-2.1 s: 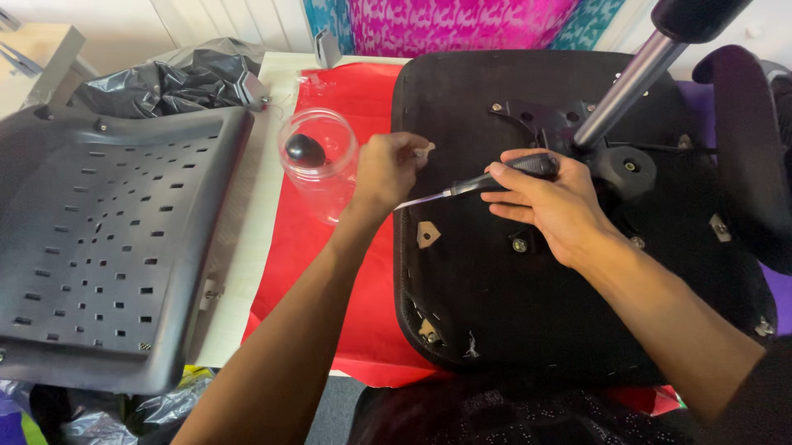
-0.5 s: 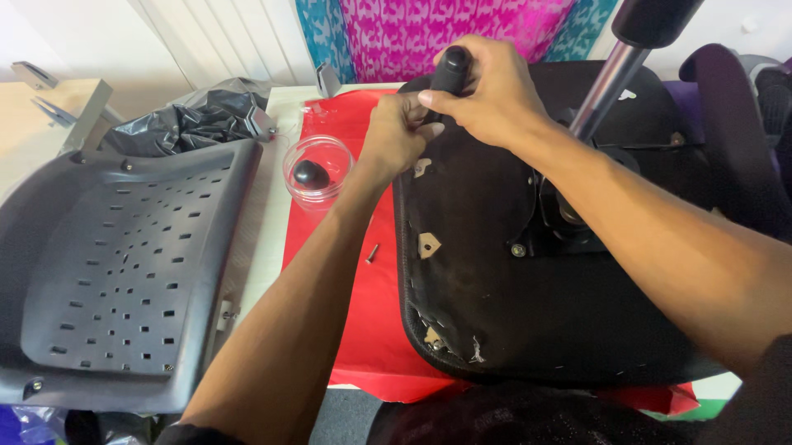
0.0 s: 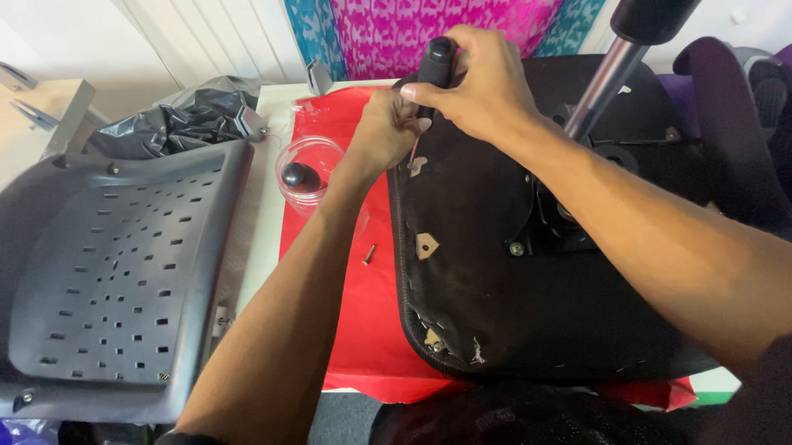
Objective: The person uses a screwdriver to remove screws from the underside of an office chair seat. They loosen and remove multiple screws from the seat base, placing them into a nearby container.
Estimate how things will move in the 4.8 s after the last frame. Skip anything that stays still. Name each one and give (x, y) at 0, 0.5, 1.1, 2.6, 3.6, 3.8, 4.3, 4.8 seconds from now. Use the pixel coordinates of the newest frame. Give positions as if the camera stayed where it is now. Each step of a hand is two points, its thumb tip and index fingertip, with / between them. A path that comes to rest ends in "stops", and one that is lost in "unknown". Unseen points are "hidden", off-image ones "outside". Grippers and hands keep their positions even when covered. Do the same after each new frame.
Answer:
left hand: (418, 125)/(412, 123) (421, 124)/(404, 124) (424, 133)/(419, 129) (428, 137)/(429, 140) (425, 141)/(428, 139) (424, 142)/(429, 131) (423, 140)/(426, 146) (423, 139)/(424, 142)
right hand: (410, 93)/(434, 68) (402, 91)/(431, 67) (401, 99)/(432, 69) (414, 120)/(404, 88) (419, 126)/(416, 100) (406, 135)/(420, 109) (417, 130)/(412, 98) (407, 120)/(428, 110)

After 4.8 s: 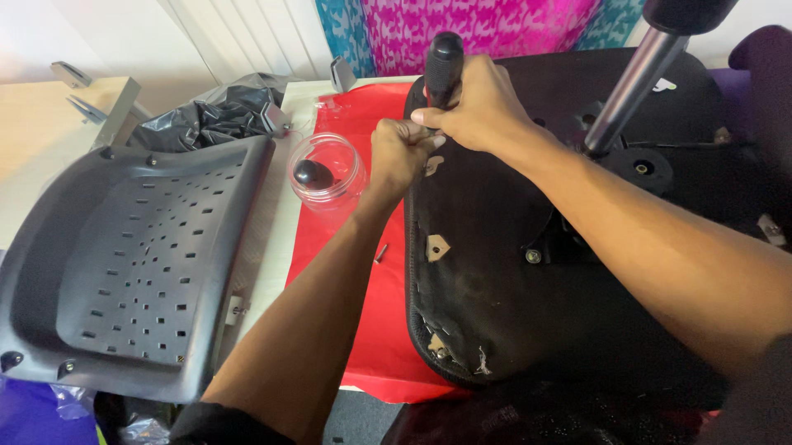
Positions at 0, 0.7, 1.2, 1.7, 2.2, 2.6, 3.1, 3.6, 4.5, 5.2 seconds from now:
black-handled screwdriver: (439, 89) (439, 78) (430, 78) (422, 80) (414, 84) (425, 81) (424, 79) (429, 78) (421, 83) (431, 78)
left hand: (440, 137)/(441, 141) (439, 130)/(428, 140) (437, 132)/(421, 149) (434, 131)/(429, 143) (430, 132)/(433, 137) (434, 130)/(408, 155) (436, 132)/(409, 149) (439, 135)/(436, 146) (436, 136)/(437, 143) (439, 128)/(440, 140)
right hand: (422, 118)/(443, 109) (421, 105)/(437, 91) (414, 108)/(434, 79) (407, 104)/(422, 77) (414, 109)/(412, 90) (412, 114)/(427, 96) (418, 107)/(416, 86) (412, 113)/(433, 82) (414, 115)/(417, 92) (414, 108)/(433, 96)

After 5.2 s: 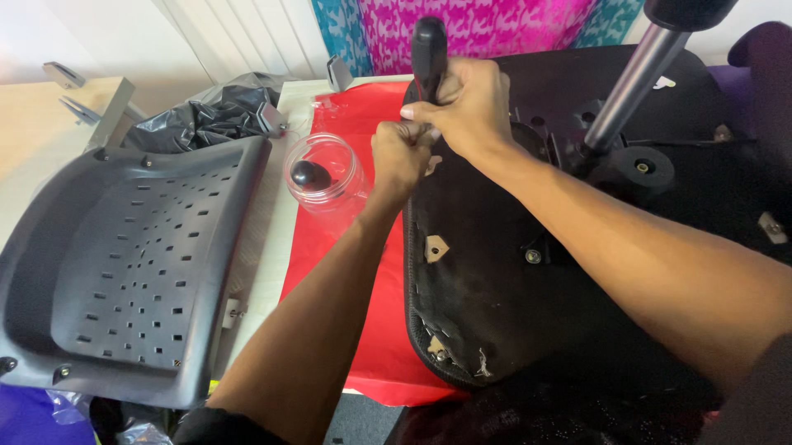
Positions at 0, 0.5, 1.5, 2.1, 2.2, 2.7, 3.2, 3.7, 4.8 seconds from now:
black-handled screwdriver: (428, 78) (436, 74) (425, 75) (427, 77) (425, 77) (425, 78) (422, 77) (416, 78) (406, 84)
left hand: (437, 129)/(438, 140) (441, 136)/(439, 138) (439, 129)/(433, 150) (437, 129)/(416, 154) (436, 130)/(415, 153) (438, 129)/(432, 149) (435, 132)/(436, 141) (435, 128)/(411, 152) (431, 133)/(417, 161)
right hand: (411, 109)/(430, 97) (435, 112)/(416, 77) (411, 109)/(423, 84) (410, 110)/(419, 87) (411, 108)/(423, 88) (410, 110)/(422, 87) (416, 112)/(427, 96) (407, 116)/(420, 98) (398, 120)/(394, 90)

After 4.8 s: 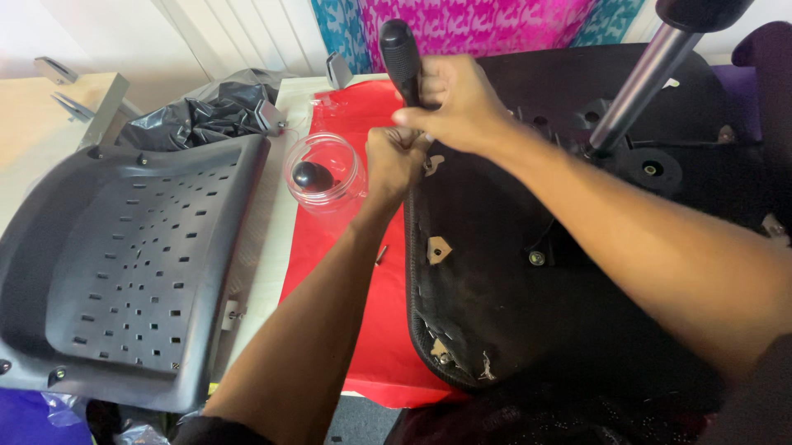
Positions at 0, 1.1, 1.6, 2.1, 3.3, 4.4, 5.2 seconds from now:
black-handled screwdriver: (407, 82) (419, 87) (425, 81) (419, 82) (426, 88) (432, 83) (435, 85)
left hand: (432, 132)/(418, 159) (434, 135)/(425, 159) (437, 136)/(429, 151) (439, 134)/(421, 152) (436, 141)/(433, 153) (445, 132)/(429, 154) (445, 136)/(442, 147)
right hand: (400, 119)/(395, 88) (404, 115)/(415, 99) (420, 113)/(408, 84) (410, 116)/(413, 87) (426, 121)/(408, 93) (426, 126)/(416, 106) (424, 131)/(411, 105)

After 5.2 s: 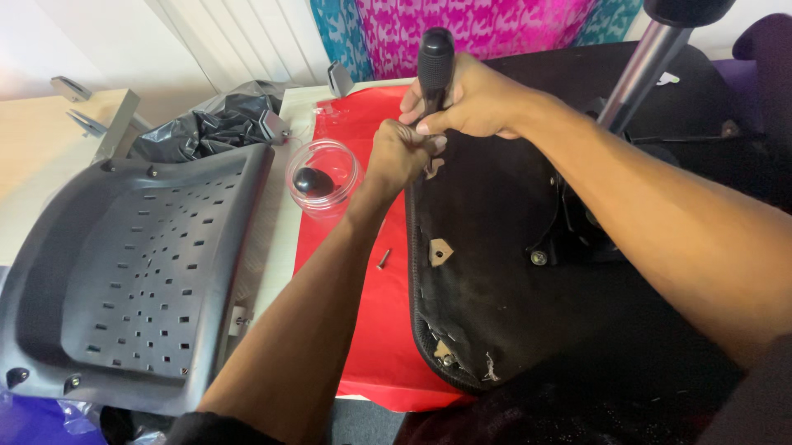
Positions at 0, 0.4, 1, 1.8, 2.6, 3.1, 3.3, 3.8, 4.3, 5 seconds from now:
black-handled screwdriver: (433, 89) (426, 80) (427, 92) (432, 91) (438, 92) (453, 90) (443, 92) (428, 93) (440, 79) (442, 93)
left hand: (445, 139)/(442, 149) (429, 127)/(423, 144) (439, 140)/(438, 151) (437, 148)/(439, 153) (439, 148)/(436, 161) (450, 147)/(432, 159) (443, 145)/(447, 146) (434, 142)/(438, 151) (432, 129)/(423, 151) (439, 145)/(434, 160)
right hand: (422, 134)/(409, 110) (397, 133)/(422, 74) (383, 119)/(419, 114) (386, 107)/(417, 105) (389, 114)/(421, 89) (407, 90)/(434, 101) (399, 97)/(419, 104) (382, 111)/(411, 98) (391, 101)/(441, 60) (400, 101)/(418, 103)

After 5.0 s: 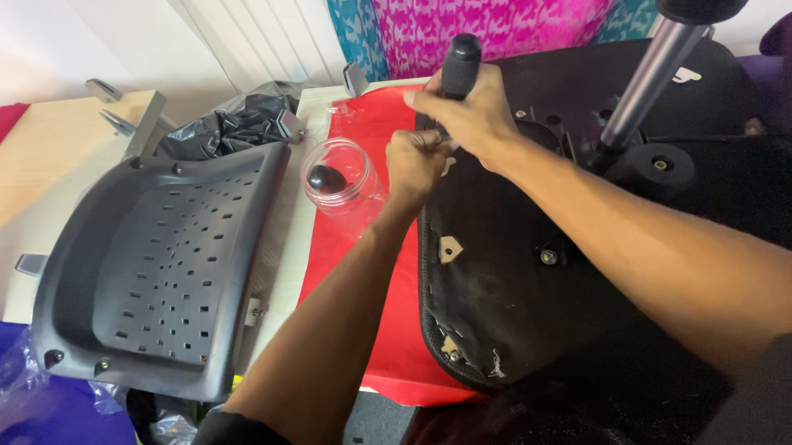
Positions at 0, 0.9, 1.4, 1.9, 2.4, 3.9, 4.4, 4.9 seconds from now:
black-handled screwdriver: (454, 89) (446, 85) (436, 85) (436, 87) (435, 91) (420, 104) (436, 86) (431, 90)
right hand: (411, 98)/(429, 100) (428, 115)/(426, 76) (425, 118)/(427, 91) (411, 126)/(416, 86) (435, 128)/(418, 97) (419, 134)/(429, 118) (420, 121)/(437, 95) (432, 123)/(418, 93)

